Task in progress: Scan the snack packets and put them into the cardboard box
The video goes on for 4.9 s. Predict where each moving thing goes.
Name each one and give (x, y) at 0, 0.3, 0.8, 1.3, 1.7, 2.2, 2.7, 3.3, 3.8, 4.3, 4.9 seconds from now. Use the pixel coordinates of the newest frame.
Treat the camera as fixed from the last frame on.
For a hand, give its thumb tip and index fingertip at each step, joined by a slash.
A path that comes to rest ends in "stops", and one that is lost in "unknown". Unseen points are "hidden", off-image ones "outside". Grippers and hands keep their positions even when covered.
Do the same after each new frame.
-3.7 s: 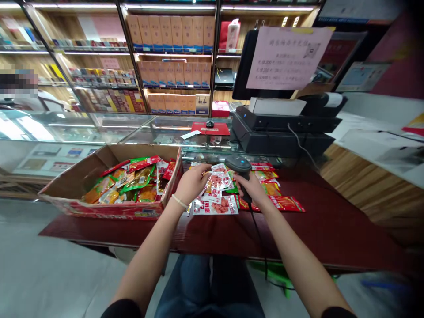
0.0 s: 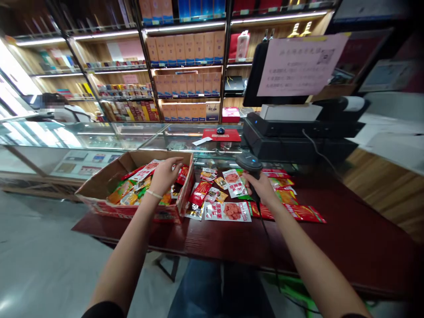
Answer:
handheld barcode scanner: (250, 166) (265, 166) (274, 171) (266, 174) (251, 181) (256, 179) (266, 168) (221, 166) (236, 175) (320, 201) (366, 216)
white and red snack packet: (234, 182) (234, 182) (241, 178) (227, 174) (224, 174) (226, 177) (225, 152) (152, 184) stops
left hand: (182, 165)/(185, 160) (236, 180)/(238, 174) (246, 195)/(243, 179) (223, 176)/(220, 176) (222, 176)/(219, 175) (223, 177)/(221, 177) (222, 157)/(220, 158) (170, 177)/(168, 167) (179, 172)/(182, 166) (268, 195)/(270, 186) (302, 214)/(301, 209)
right hand: (242, 173)/(247, 178) (257, 174)/(260, 179) (266, 177)/(267, 179) (260, 181)/(263, 185) (248, 188)/(251, 186) (252, 185)/(256, 188) (258, 175)/(260, 182) (214, 174)/(217, 177) (229, 184)/(234, 187) (309, 208)/(312, 213) (355, 220)/(354, 225)

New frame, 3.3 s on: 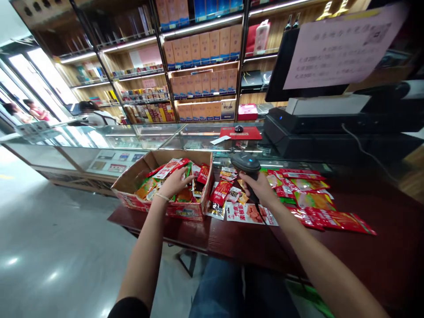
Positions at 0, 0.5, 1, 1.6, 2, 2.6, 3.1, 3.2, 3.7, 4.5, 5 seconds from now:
handheld barcode scanner: (246, 165) (264, 175) (372, 208) outside (386, 195) (276, 177) (280, 178) (280, 178) (291, 168) (232, 160) (276, 163)
long red snack packet: (344, 222) (344, 222) (344, 222) (354, 217) (296, 183) (249, 174) (251, 174) (250, 175) (253, 162) (178, 169) (169, 177)
left hand: (193, 175)/(190, 165) (204, 171)/(206, 164) (302, 198)/(303, 188) (343, 221)/(340, 215) (292, 181)/(289, 181) (250, 179)/(247, 175) (250, 181)/(249, 177) (250, 181)/(249, 176) (253, 172)/(251, 163) (182, 175)/(184, 166) (229, 170)/(231, 163)
right hand: (240, 173)/(242, 177) (257, 184)/(261, 188) (357, 214)/(360, 222) outside/(423, 240) (371, 204)/(371, 210) (273, 184)/(276, 182) (274, 187)/(279, 189) (274, 187)/(281, 191) (285, 176)/(288, 184) (227, 169)/(229, 171) (269, 171)/(272, 178)

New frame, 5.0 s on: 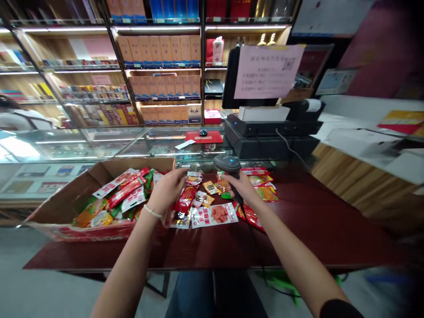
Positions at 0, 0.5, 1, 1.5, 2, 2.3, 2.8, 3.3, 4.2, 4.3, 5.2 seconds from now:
handheld barcode scanner: (228, 166) (278, 166) (289, 168) (288, 169) (262, 177) (262, 177) (263, 176) (261, 177) (255, 178) (254, 171) (217, 169)
long red snack packet: (254, 171) (254, 171) (261, 171) (246, 168) (212, 189) (210, 187) (212, 186) (216, 181) (216, 175) (215, 164) (133, 189)
left hand: (187, 177)/(190, 170) (244, 179)/(246, 171) (252, 175)/(253, 171) (240, 175)/(234, 175) (209, 176)/(208, 173) (205, 173)/(213, 179) (212, 177)/(219, 178) (218, 183)/(218, 178) (215, 177)/(217, 171) (212, 172)/(215, 162) (149, 173)/(151, 167)
right hand: (223, 175)/(227, 180) (272, 173)/(273, 177) (282, 173)/(281, 176) (279, 175)/(277, 178) (256, 184)/(259, 191) (256, 184)/(260, 191) (257, 183)/(261, 191) (253, 186)/(256, 191) (249, 185)/(254, 191) (247, 181)/(252, 187) (213, 180)/(215, 182)

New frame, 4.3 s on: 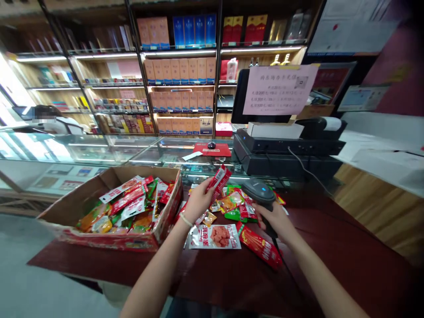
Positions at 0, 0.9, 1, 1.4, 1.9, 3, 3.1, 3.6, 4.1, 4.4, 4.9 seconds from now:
handheld barcode scanner: (260, 193) (218, 188) (227, 188) (279, 193) (306, 196) (274, 184) (263, 183) (237, 204) (237, 203) (241, 200) (228, 190)
long red snack packet: (219, 180) (135, 199) (127, 201) stops
orange snack packet with red border: (265, 202) (265, 202) (265, 202) (265, 202) (274, 199) (225, 185) (217, 190) (203, 192) (206, 195) (210, 197) (181, 174)
left hand: (213, 189)/(217, 179) (150, 185)/(154, 178) (165, 185)/(168, 177) (242, 196)/(243, 189) (276, 207)/(270, 195) (227, 184)/(227, 184) (216, 190)/(216, 188) (202, 197)/(201, 194) (205, 198)/(204, 195) (207, 200)/(207, 195) (170, 180)/(170, 170)
right hand: (251, 204)/(256, 212) (212, 199)/(216, 201) (221, 199)/(225, 201) (272, 203)/(275, 204) (299, 204)/(297, 204) (265, 192)/(264, 192) (254, 193)/(256, 197) (230, 212)/(237, 216) (231, 214)/(237, 220) (235, 209)/(242, 221) (218, 200)/(220, 200)

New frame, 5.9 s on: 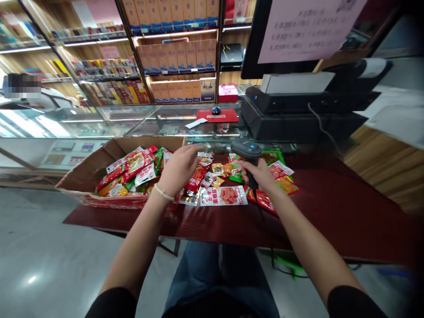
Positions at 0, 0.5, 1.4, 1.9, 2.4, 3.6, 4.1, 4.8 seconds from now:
handheld barcode scanner: (246, 151) (263, 155) (257, 159) (262, 158) (248, 163) (257, 159) (232, 150) (230, 151)
white and red snack packet: (224, 196) (224, 196) (228, 190) (215, 168) (216, 169) (220, 164) (160, 139) (142, 157)
left hand: (200, 159)/(203, 150) (230, 179)/(230, 178) (233, 197)/(232, 187) (215, 162)/(214, 157) (219, 172)/(217, 162) (223, 164)/(221, 158) (152, 140)/(148, 130) (164, 146)/(168, 139)
right hand: (239, 162)/(241, 165) (254, 165)/(255, 167) (251, 168)/(253, 172) (254, 165)/(255, 168) (243, 172)/(248, 174) (251, 167)/(255, 175) (224, 161)/(225, 165) (223, 161)/(224, 162)

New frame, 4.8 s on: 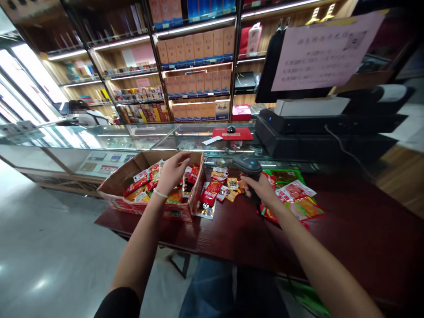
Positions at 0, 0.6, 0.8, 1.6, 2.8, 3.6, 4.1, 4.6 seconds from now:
handheld barcode scanner: (248, 168) (261, 175) (262, 175) (259, 176) (263, 175) (261, 177) (256, 182) (264, 176)
long red snack packet: (211, 193) (209, 193) (209, 193) (231, 185) (238, 188) (226, 178) (227, 176) (225, 161)
left hand: (189, 161)/(192, 155) (223, 189)/(223, 184) (228, 193)/(227, 186) (231, 196)/(234, 190) (233, 197)/(239, 190) (226, 180)/(223, 173) (229, 185)/(223, 171) (220, 171)/(220, 159)
right hand: (241, 176)/(241, 178) (256, 183)/(257, 187) (255, 184)/(256, 188) (254, 184)/(256, 189) (257, 183)/(257, 186) (253, 185)/(260, 194) (250, 191)/(259, 199) (257, 184)/(257, 186)

